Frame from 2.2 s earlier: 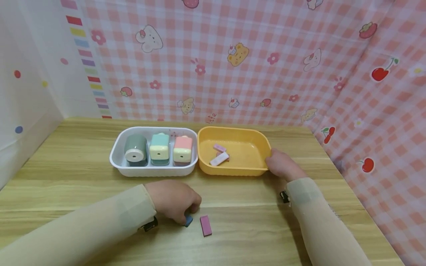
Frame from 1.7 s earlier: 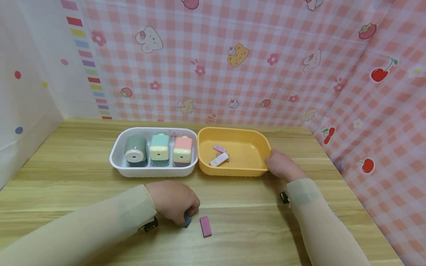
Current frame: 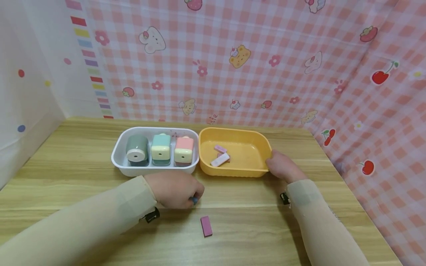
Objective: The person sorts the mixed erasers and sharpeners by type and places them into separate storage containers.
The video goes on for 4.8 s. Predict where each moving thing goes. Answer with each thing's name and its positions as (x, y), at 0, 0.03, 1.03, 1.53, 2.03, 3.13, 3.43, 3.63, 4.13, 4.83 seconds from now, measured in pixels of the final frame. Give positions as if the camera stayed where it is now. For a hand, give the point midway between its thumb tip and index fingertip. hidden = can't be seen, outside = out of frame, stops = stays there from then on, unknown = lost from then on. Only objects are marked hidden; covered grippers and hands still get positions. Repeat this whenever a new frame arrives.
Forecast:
blue eraser: (194, 199) (194, 199) (203, 183) (211, 173) (220, 161) (219, 152) (219, 153) stops
left hand: (194, 201) (194, 201) (203, 184) (212, 174) (219, 162) (218, 154) (219, 154) (221, 153) (223, 149) (224, 149)

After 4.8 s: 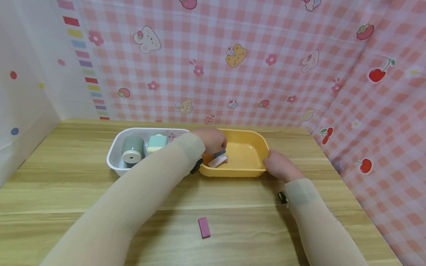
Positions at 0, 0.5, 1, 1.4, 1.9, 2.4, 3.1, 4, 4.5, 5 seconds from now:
blue eraser: (220, 153) (221, 148) (226, 148) (226, 152) (225, 152) (228, 147) (233, 150) stops
left hand: (222, 149) (224, 146) (228, 144) (228, 146) (226, 147) (226, 144) (232, 146) (204, 225) stops

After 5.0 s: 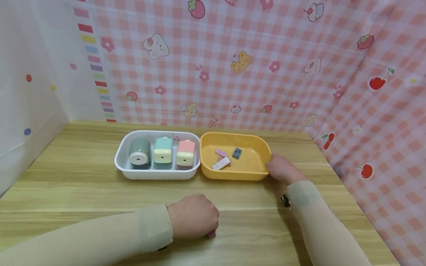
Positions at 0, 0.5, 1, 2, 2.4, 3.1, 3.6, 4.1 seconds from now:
dark pink eraser: (211, 234) (214, 230) (226, 174) (231, 148) (236, 149) (238, 146) (238, 153) hidden
left hand: (210, 227) (212, 223) (225, 176) (228, 151) (234, 151) (234, 149) (234, 152) unknown

